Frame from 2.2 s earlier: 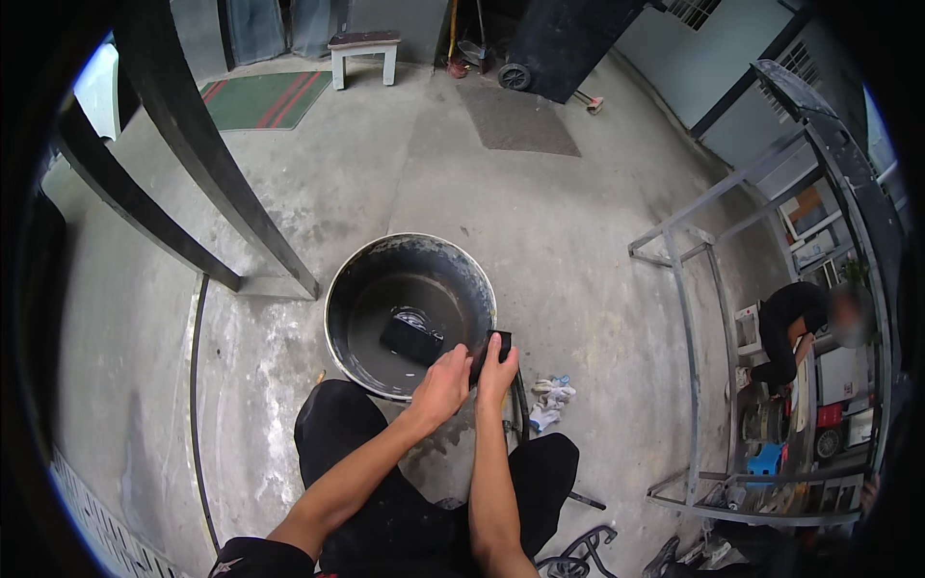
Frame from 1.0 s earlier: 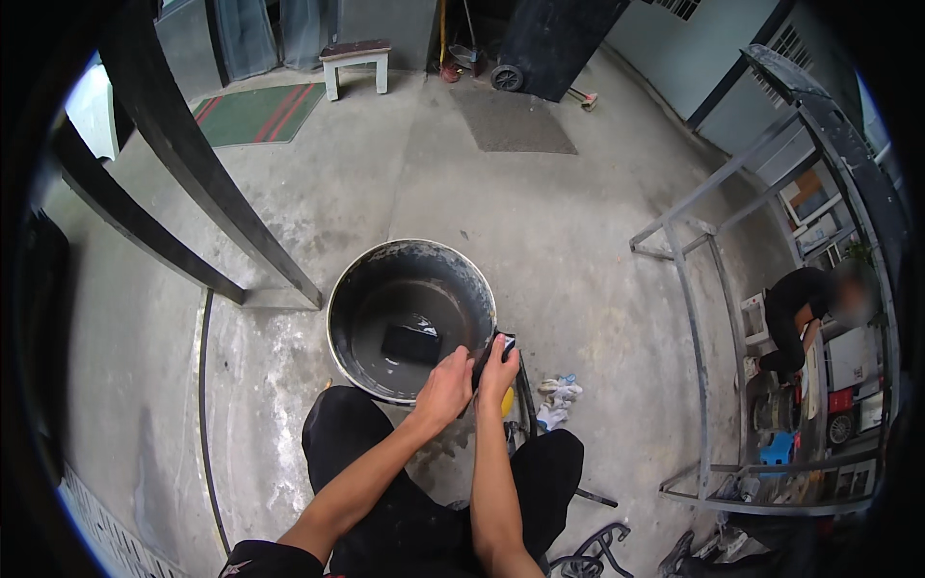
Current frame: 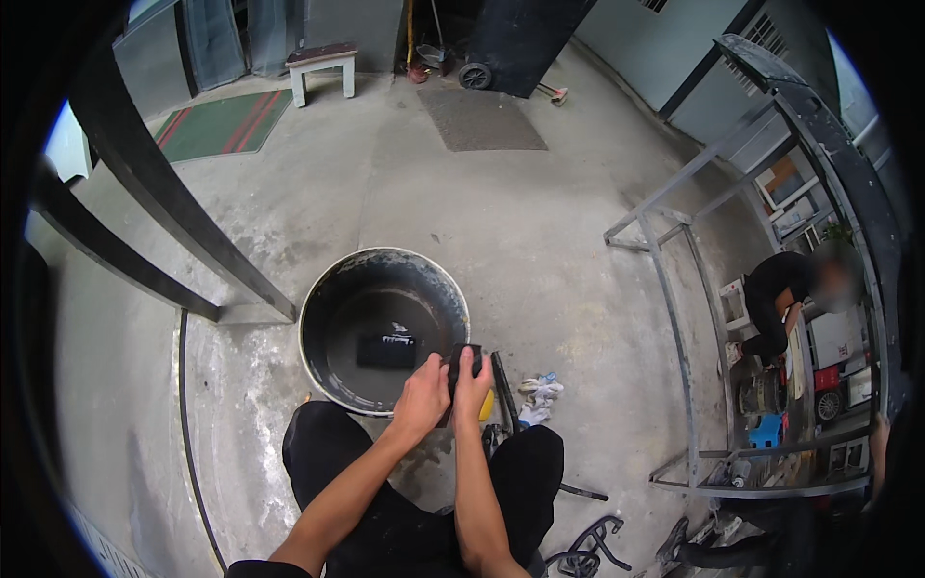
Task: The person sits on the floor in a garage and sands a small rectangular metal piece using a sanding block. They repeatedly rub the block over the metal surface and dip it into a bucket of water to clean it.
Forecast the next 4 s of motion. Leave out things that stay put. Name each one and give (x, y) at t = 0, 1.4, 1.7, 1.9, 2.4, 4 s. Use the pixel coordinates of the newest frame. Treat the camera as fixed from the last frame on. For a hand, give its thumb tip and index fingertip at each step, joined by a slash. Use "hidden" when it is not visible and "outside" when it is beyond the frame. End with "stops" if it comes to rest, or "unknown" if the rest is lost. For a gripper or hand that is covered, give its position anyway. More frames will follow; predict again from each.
black rectangular block: (464, 363) (468, 356) (466, 355) (464, 373) (462, 365) (493, 362)
right hand: (468, 347)/(466, 354) (470, 343)/(461, 349) (468, 342)/(458, 351) (465, 351)/(456, 357) (466, 348)/(459, 353) (500, 344)/(490, 354)

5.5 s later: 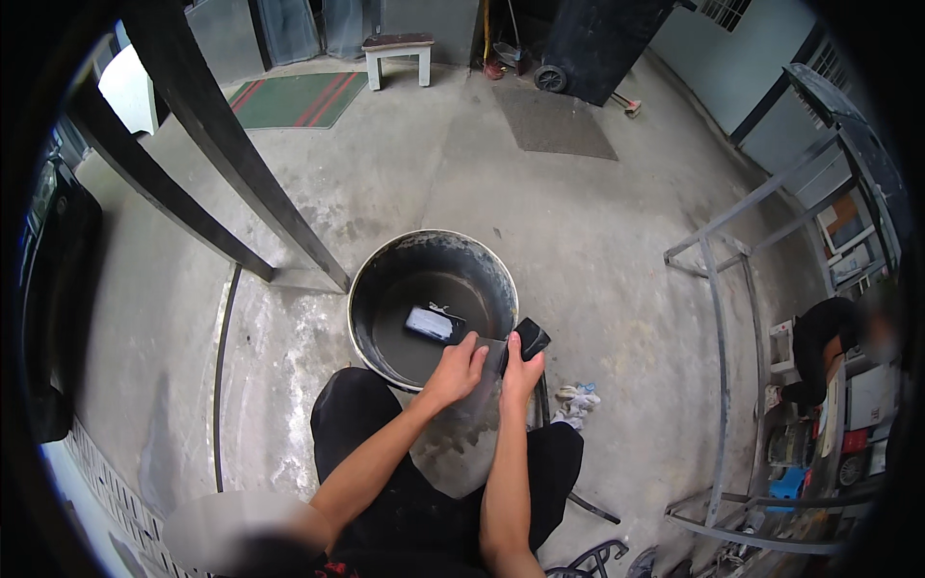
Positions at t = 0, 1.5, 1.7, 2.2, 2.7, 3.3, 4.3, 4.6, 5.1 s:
black rectangular block: (528, 341) (501, 374) (515, 351) (499, 373) (515, 349) (510, 370) (551, 367) (505, 363) (479, 318)
grey sandpaper sheet: (487, 367) (464, 374) (471, 369) (460, 376) (470, 371) (464, 367) (479, 348) (478, 334) (426, 313)
left hand: (486, 349)/(477, 346) (462, 388)/(477, 363) (465, 390)/(480, 365) (463, 387)/(476, 364) (464, 386)/(480, 365) (472, 388)/(490, 368) (474, 390)/(496, 377) (453, 380)/(481, 367) (416, 279)/(441, 284)
right hand: (514, 333)/(517, 336) (493, 367)/(494, 364) (506, 349)/(508, 344) (490, 365)/(494, 357) (508, 343)/(511, 343) (500, 373)/(512, 356) (550, 367)/(543, 360) (495, 370)/(496, 364) (474, 324)/(473, 316)

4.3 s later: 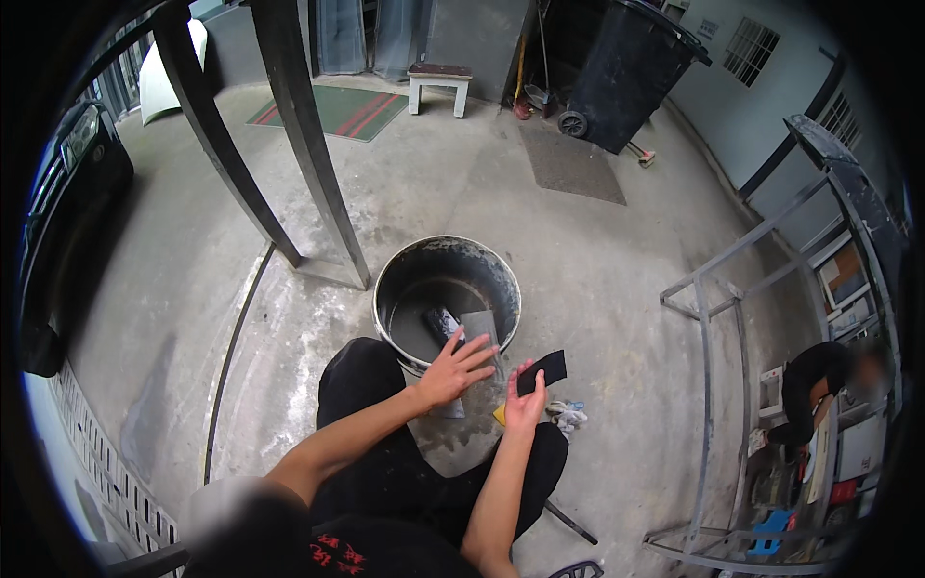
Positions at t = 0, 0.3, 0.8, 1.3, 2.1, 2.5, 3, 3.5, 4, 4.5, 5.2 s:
black rectangular block: (542, 371) (502, 357) (485, 315) (473, 307) (455, 295) (468, 295) (463, 315) (464, 301) (470, 305) (471, 288) (456, 296)
grey sandpaper sheet: (481, 341) (482, 327) (440, 302) (407, 283) (411, 288) (443, 295) (454, 299) (449, 295) (449, 312) (453, 320) (441, 309)
left hand: (472, 379)/(493, 368) (455, 365)/(482, 355) (436, 272)/(457, 279) (392, 255)/(418, 252) (407, 261)/(422, 260) (449, 282)/(454, 285) (458, 294)/(465, 285) (454, 281)/(461, 270) (453, 285)/(467, 280) (452, 278)/(468, 278) (435, 274)/(456, 272)
right hand: (542, 370)/(536, 365) (493, 362)/(495, 357) (480, 319)/(479, 314) (458, 328)/(462, 324) (475, 288)/(472, 296) (468, 315)/(492, 282) (454, 328)/(463, 305) (458, 307)/(470, 288) (463, 320)/(468, 315) (462, 306)/(461, 277) (445, 321)/(445, 297)

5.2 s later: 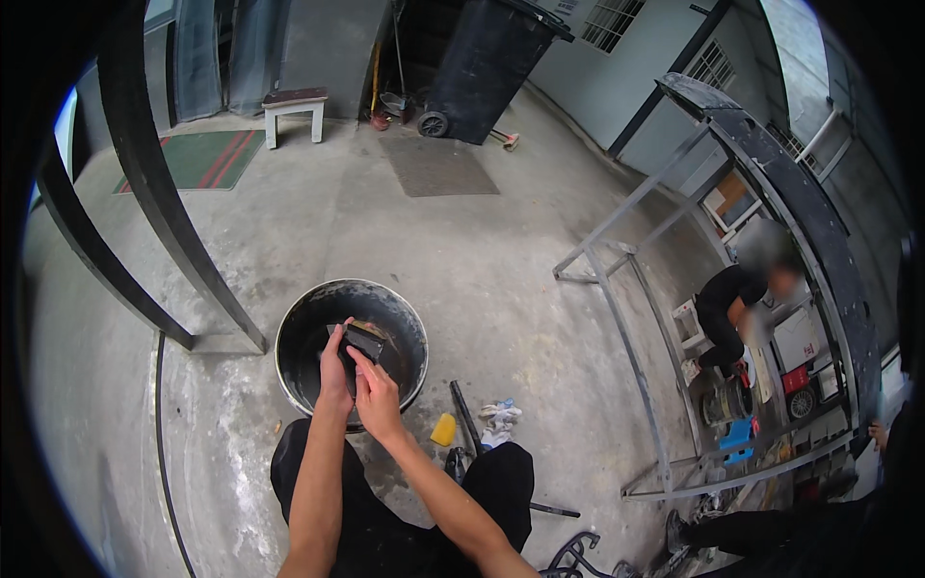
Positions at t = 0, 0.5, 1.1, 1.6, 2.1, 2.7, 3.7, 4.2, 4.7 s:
black rectangular block: (363, 344) (379, 382) (384, 369) (393, 381) (390, 401) (413, 409) (413, 420) (432, 396) (447, 386)
grey sandpaper sheet: (351, 360) (359, 352) (378, 349) (388, 356) (381, 365) (410, 370) (413, 385) stops
left hand: (335, 325)/(355, 317) (343, 325)/(363, 326) (357, 345)/(386, 345) (367, 339)/(400, 340) (363, 339)/(393, 342) (412, 355)/(404, 365) (432, 357)/(423, 357) (435, 358)/(426, 358) (436, 357)/(432, 353)
right hand: (360, 372)/(352, 348) (342, 410)/(371, 366) (346, 394)/(377, 358) (351, 417)/(386, 364) (347, 443)/(382, 386) (373, 437)/(403, 393) (377, 460)/(404, 406) (390, 427)/(422, 385) (435, 399)/(434, 379)

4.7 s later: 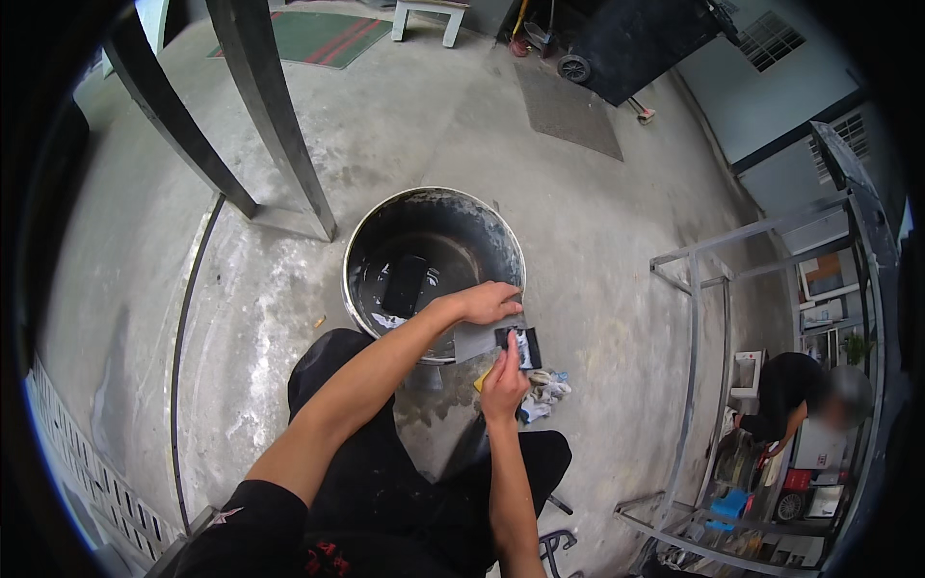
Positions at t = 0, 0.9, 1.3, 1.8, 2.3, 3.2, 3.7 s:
black rectangular block: (522, 347) (529, 343) (520, 352) (502, 356) (496, 363) (502, 354) (484, 373)
grey sandpaper sheet: (483, 334) (483, 334) (482, 333) (495, 321) (500, 317) (511, 307) (506, 310)
left hand: (521, 311)/(516, 303) (523, 311)/(518, 303) (524, 309)/(515, 304) (522, 303)/(512, 295) (502, 311)/(489, 314) (506, 306)/(498, 310) (503, 304)/(497, 305)
right hand: (503, 355)/(511, 334) (509, 343)/(519, 329) (500, 350)/(512, 337) (484, 358)/(491, 342) (476, 369)/(486, 346) (453, 361)/(499, 336) (430, 386)/(481, 354)

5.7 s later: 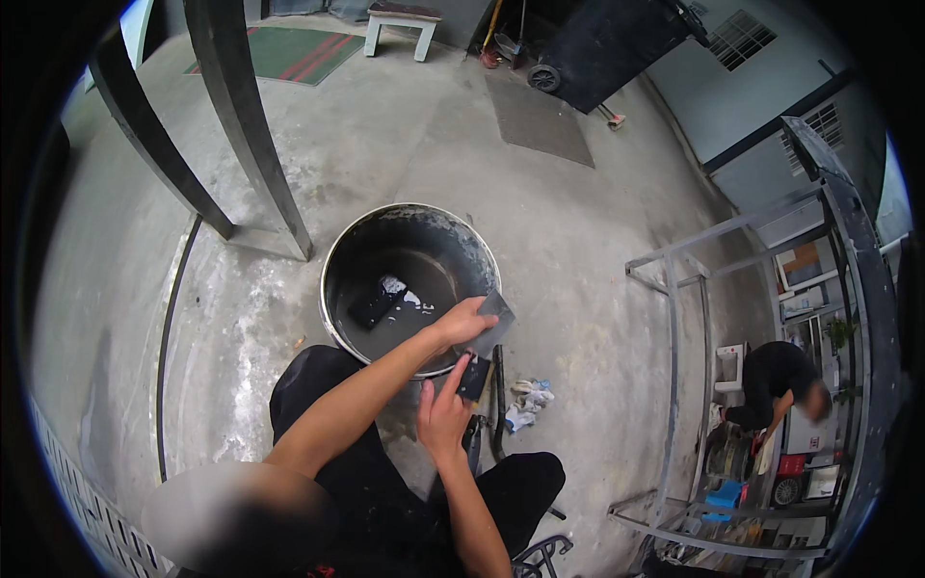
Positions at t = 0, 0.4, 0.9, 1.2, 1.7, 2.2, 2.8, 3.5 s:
black rectangular block: (473, 376) (473, 375) (483, 373) (489, 370) (494, 371) (489, 368) (500, 350) (513, 343)
grey sandpaper sheet: (491, 321) (490, 322) (491, 317) (491, 313) (492, 312) (490, 308) (488, 305) (456, 339)
left hand: (498, 318)/(502, 317) (496, 311)/(495, 314) (497, 310)/(481, 321) (495, 308)/(479, 323) (495, 305)/(482, 320) (494, 303)/(481, 319) (491, 303)/(482, 317) (474, 326)/(476, 327)
right hand: (425, 384)/(468, 358) (430, 392)/(469, 358) (437, 386)/(478, 357) (444, 378)/(490, 351) (448, 384)/(491, 355) (444, 380)/(489, 352) (455, 361)/(495, 335) (481, 361)/(492, 332)

